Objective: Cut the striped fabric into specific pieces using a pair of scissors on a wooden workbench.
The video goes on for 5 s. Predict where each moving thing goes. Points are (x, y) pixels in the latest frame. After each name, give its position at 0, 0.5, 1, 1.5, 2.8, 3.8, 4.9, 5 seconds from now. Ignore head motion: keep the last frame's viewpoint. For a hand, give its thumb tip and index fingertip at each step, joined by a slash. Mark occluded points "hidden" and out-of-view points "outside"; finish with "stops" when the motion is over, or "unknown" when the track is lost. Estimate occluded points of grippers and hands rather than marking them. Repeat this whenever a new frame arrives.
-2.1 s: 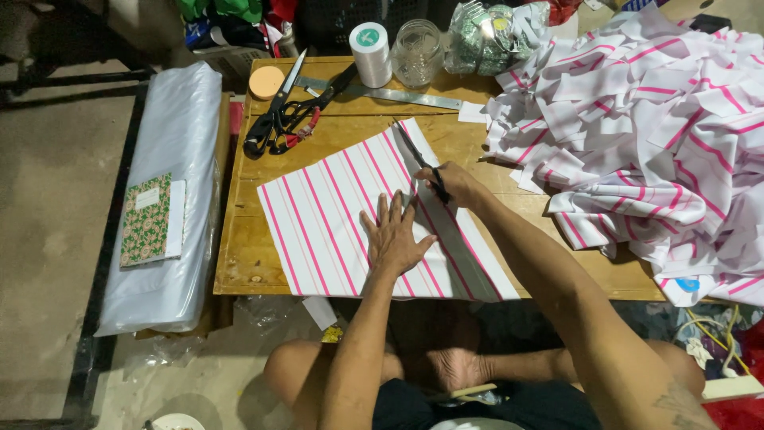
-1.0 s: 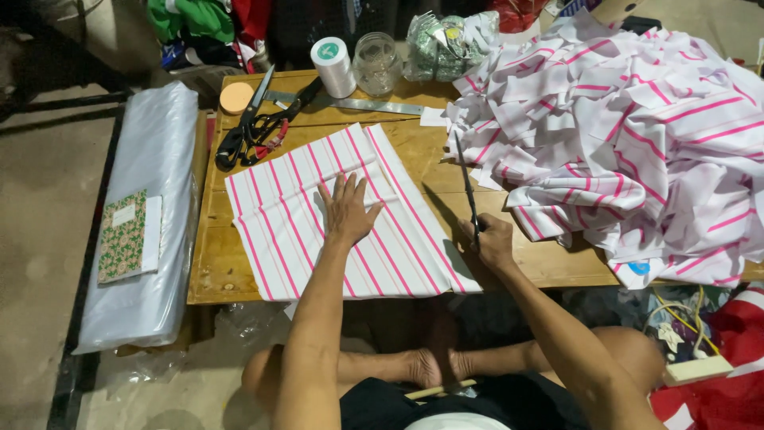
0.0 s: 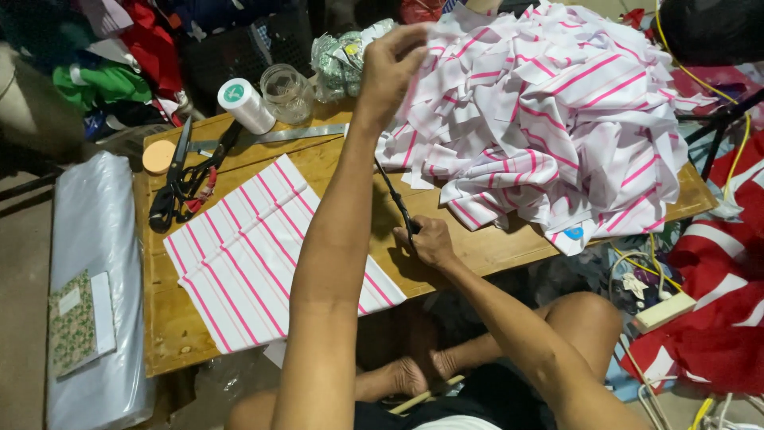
black-handled scissors: (399, 203) (400, 201) (404, 203) (401, 204) (412, 312) (407, 308) (389, 301) (387, 299)
pink-striped white fabric panel: (265, 257) (272, 255) (268, 253) (264, 256) (253, 268) stops
left hand: (427, 53)/(429, 27) (315, 244)/(296, 218) (299, 234)/(278, 210) (343, 271)/(317, 246) (350, 275)/(324, 252) (353, 276)/(325, 252) (359, 281)/(330, 255) (360, 282)/(330, 255)
right hand: (395, 229)/(418, 238) (396, 226)/(410, 228) (401, 231)/(416, 232) (397, 229)/(412, 231) (408, 331)/(426, 342) (404, 327)/(424, 337) (382, 317)/(403, 329) (379, 315)/(400, 325)

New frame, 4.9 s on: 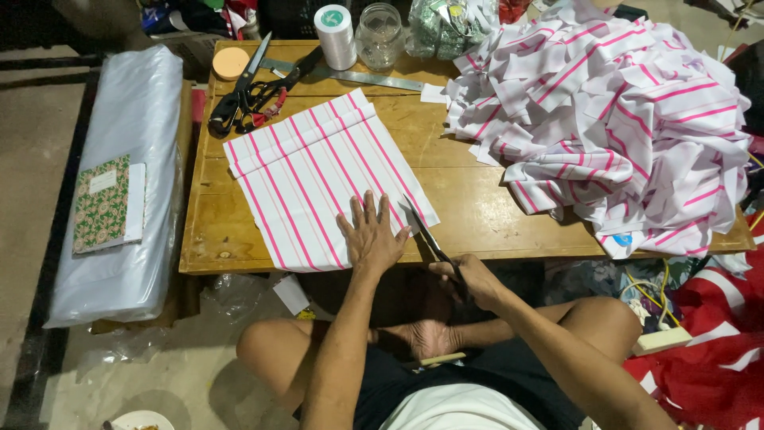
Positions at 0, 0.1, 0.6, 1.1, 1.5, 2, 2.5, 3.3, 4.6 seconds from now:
black-handled scissors: (437, 252) (436, 250) (429, 238) (426, 233) (424, 228) (421, 220) (416, 216) (416, 218) (405, 192)
left hand: (410, 228)/(384, 198) (410, 229)/(384, 198) (413, 231)/(385, 198) (414, 233)/(387, 199) (414, 234)/(388, 199) (411, 237)/(388, 200) (411, 239)/(388, 201) (410, 239)/(389, 202) (404, 249)/(391, 202)
right hand: (428, 265)/(444, 281) (426, 262)/(441, 277) (420, 253)/(435, 269) (416, 243)/(429, 259) (417, 240)/(428, 256) (410, 230)/(423, 245) (408, 228)/(422, 242) (405, 235)/(415, 244) (396, 202)/(410, 217)

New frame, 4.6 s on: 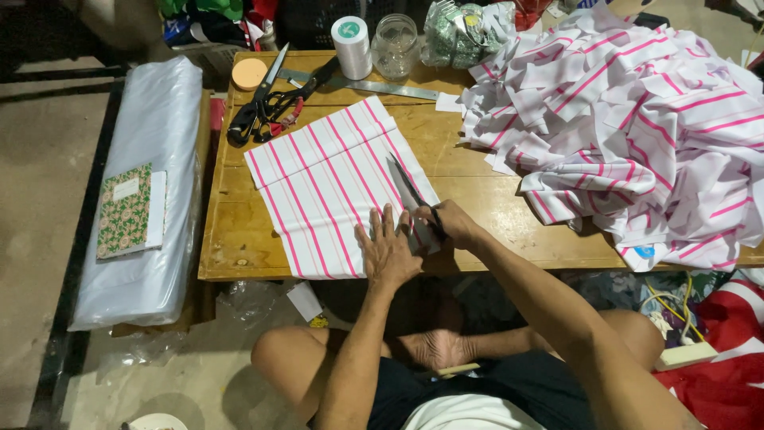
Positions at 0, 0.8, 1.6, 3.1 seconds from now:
black-handled scissors: (420, 202) (409, 181) (436, 224) (456, 253)
pink-striped white fabric panel: (343, 190) (342, 188) (346, 193) (362, 207)
left hand: (418, 260)/(406, 212) (421, 254)/(404, 235) (422, 255)/(405, 215) (407, 239)/(379, 206)
right hand: (411, 213)/(424, 227) (400, 191)/(412, 204) (430, 235)/(442, 249) (442, 271)/(461, 284)

